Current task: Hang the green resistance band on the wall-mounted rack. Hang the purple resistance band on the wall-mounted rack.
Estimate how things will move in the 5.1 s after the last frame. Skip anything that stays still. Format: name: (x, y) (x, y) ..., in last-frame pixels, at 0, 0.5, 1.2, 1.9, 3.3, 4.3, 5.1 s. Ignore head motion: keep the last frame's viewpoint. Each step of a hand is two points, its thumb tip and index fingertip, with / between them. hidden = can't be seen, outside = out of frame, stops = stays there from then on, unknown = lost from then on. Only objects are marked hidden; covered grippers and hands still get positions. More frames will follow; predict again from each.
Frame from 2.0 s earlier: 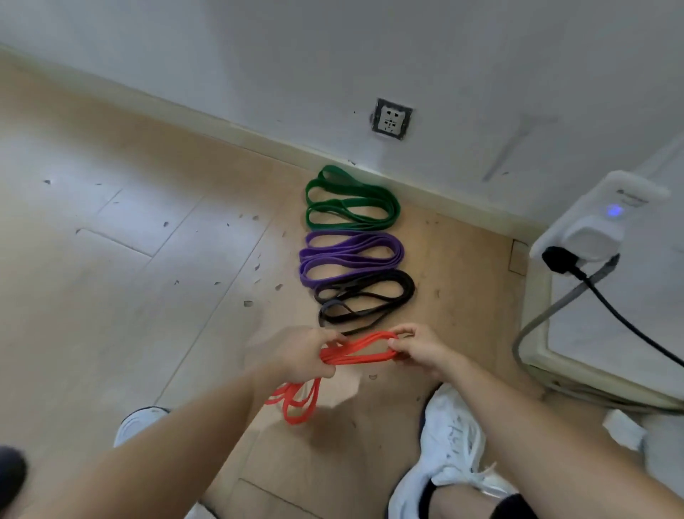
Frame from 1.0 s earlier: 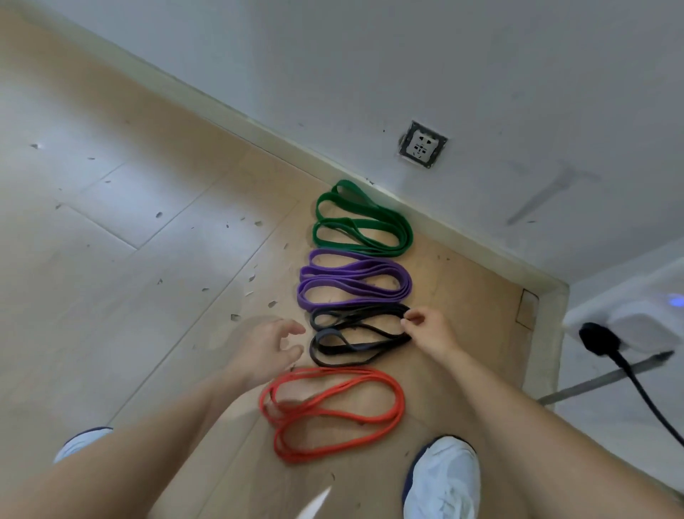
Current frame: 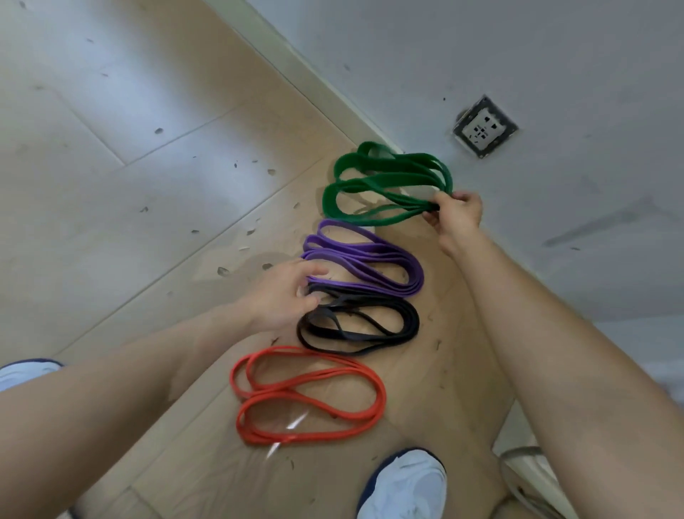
green resistance band: (385, 186) (402, 98) hidden hidden hidden hidden hidden
purple resistance band: (361, 260) (361, 260) (361, 260) hidden hidden (378, 250) (364, 233)
left hand: (315, 296)/(327, 272) (350, 82)/outside unknown
right hand: (433, 199)/(452, 195) (468, 7)/outside unknown

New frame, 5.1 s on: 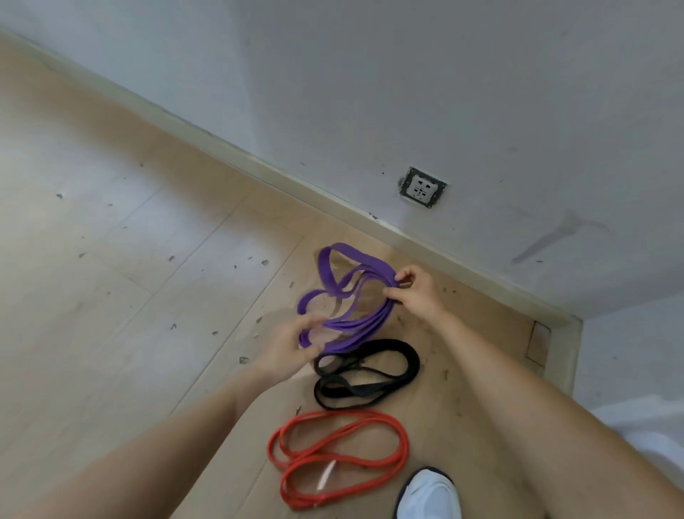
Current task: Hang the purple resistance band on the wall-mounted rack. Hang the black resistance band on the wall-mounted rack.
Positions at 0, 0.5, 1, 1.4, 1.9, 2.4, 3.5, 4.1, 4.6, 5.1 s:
purple resistance band: (348, 300) (330, 275) (353, 208) (492, 73) outside outside outside stops
black resistance band: (366, 373) (366, 373) (366, 373) (366, 373) (366, 373) (366, 373) (366, 373) (366, 373) (364, 366) (341, 358)
left hand: (322, 345)/(322, 321) (325, 266)/(318, 225) (444, 160)/(453, 107) unknown
right hand: (385, 296)/(398, 284) (338, 250)/(344, 224) (432, 232)/(429, 177) unknown

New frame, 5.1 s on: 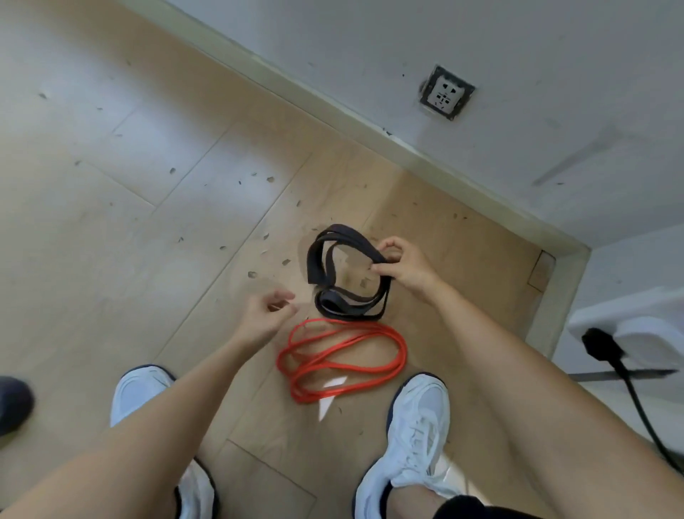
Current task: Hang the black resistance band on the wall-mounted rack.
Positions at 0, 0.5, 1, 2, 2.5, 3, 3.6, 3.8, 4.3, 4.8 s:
black resistance band: (348, 273) (321, 265) (318, 151) hidden hidden hidden hidden hidden hidden hidden
left hand: (298, 308)/(294, 301) (310, 254)/(306, 251) (319, 77)/(319, 83) unknown
right hand: (372, 273)/(378, 255) (336, 243)/(329, 221) (362, 193)/(361, 177) unknown

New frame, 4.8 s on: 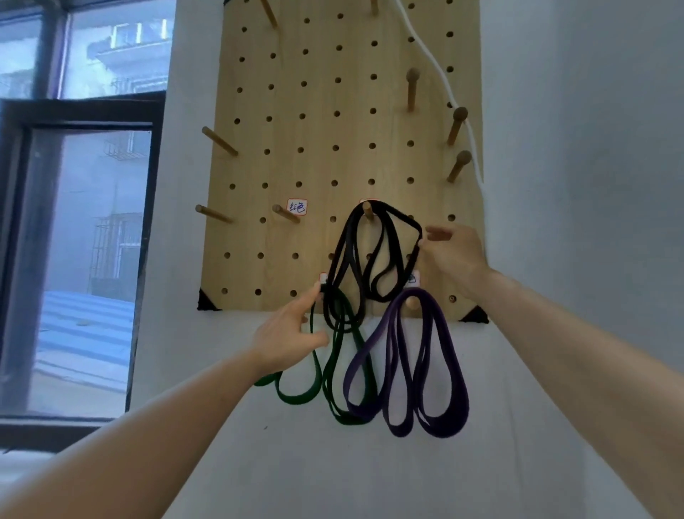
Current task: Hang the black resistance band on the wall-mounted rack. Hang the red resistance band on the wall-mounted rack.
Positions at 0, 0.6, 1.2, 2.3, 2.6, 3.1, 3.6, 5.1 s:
red resistance band: hidden hidden hidden outside outside outside (229, 478) (283, 270)
left hand: (329, 336)/(323, 276) outside unknown
right hand: (421, 241)/(427, 225) outside outside outside outside outside (285, 425)/(275, 436) (288, 255)/(291, 229)

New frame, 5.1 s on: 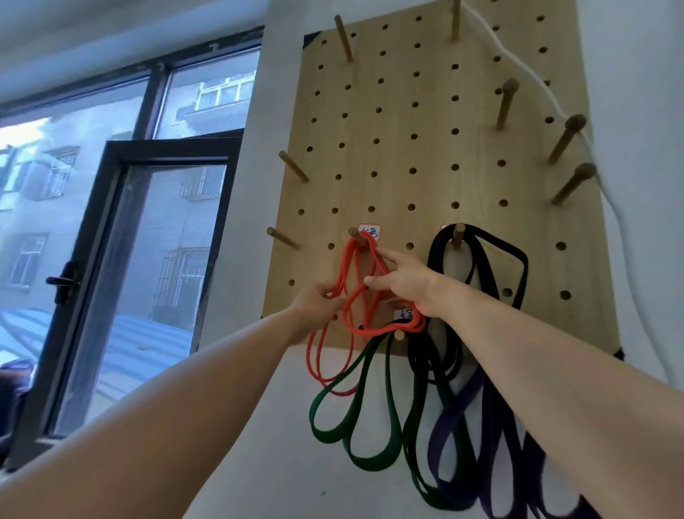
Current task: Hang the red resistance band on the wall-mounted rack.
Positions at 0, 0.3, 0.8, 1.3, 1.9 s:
left hand: (349, 296)/(349, 293) (359, 301)/(355, 278) (389, 340)/(389, 335) (325, 353)/(330, 335) (317, 391)/(350, 339)
right hand: (365, 282)/(366, 254) (378, 272)/(374, 259) (399, 282)/(381, 266) (386, 329)/(381, 312) (401, 369)/(390, 318)

